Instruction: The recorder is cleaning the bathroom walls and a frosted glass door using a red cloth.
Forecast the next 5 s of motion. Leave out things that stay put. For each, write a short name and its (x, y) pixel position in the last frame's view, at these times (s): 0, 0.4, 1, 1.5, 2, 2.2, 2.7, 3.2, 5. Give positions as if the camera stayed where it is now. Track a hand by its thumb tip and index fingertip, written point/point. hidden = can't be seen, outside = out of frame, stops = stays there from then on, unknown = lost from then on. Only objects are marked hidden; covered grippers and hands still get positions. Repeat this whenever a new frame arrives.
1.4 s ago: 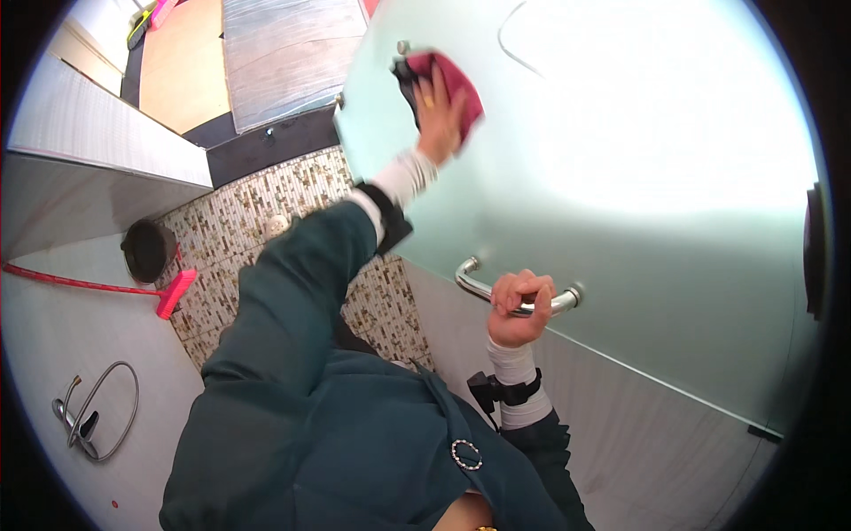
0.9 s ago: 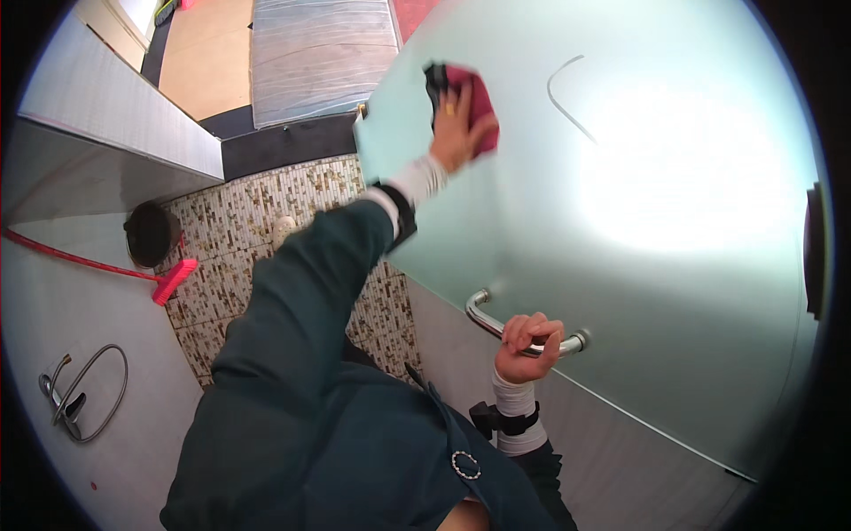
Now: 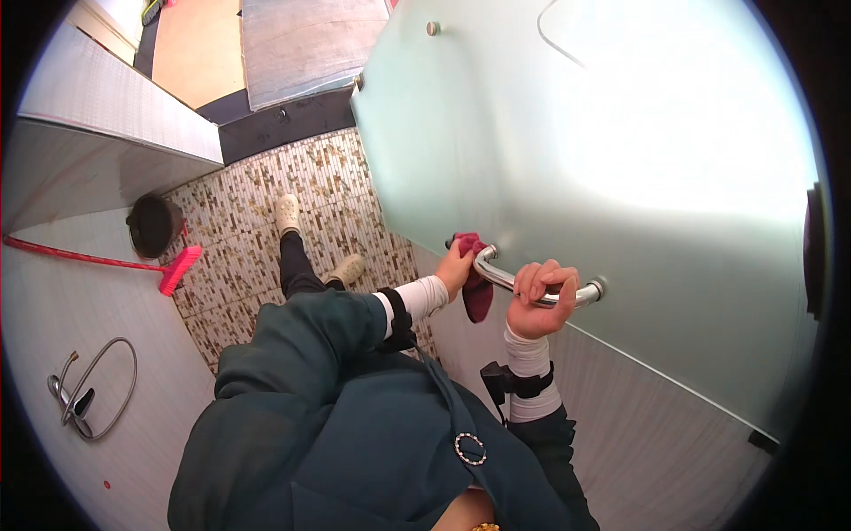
red cleaning cloth: (472, 275) (487, 311) (462, 249) (519, 223) (458, 107) (461, 202) (461, 116) (463, 275) (474, 243)
left hand: (475, 249)/(474, 238) (494, 282)/(497, 269) (477, 224)/(474, 223) (517, 218)/(522, 190) (461, 116)/(455, 94) (462, 220)/(461, 192) (467, 126)/(456, 104) (467, 268)/(476, 252) (483, 238)/(487, 232)

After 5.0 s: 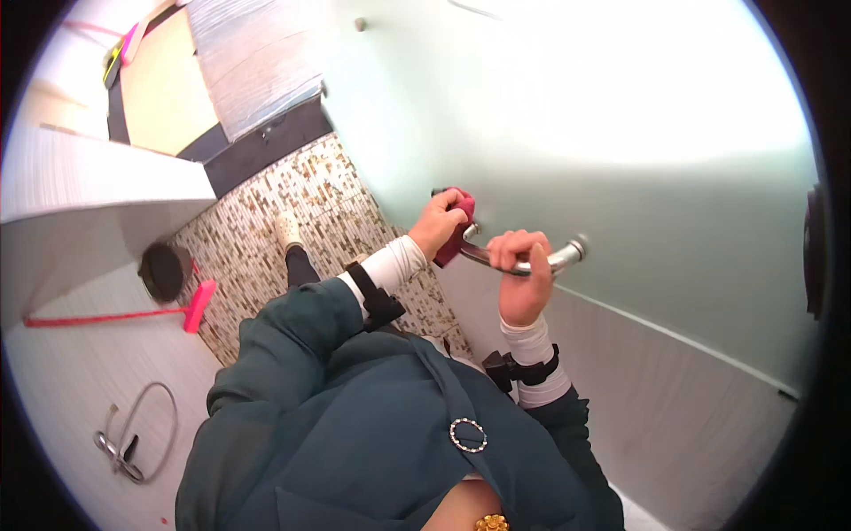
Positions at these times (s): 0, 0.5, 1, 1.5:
red cleaning cloth: (455, 223) (472, 219) (451, 216) (461, 268)
left hand: (462, 215)/(467, 208) (473, 229)/(479, 229) (473, 247)/(489, 227) (504, 277)/(487, 259)
right hand: (539, 253)/(514, 255) (478, 251)/(468, 239) (476, 256)/(469, 248) (461, 262)/(457, 253)

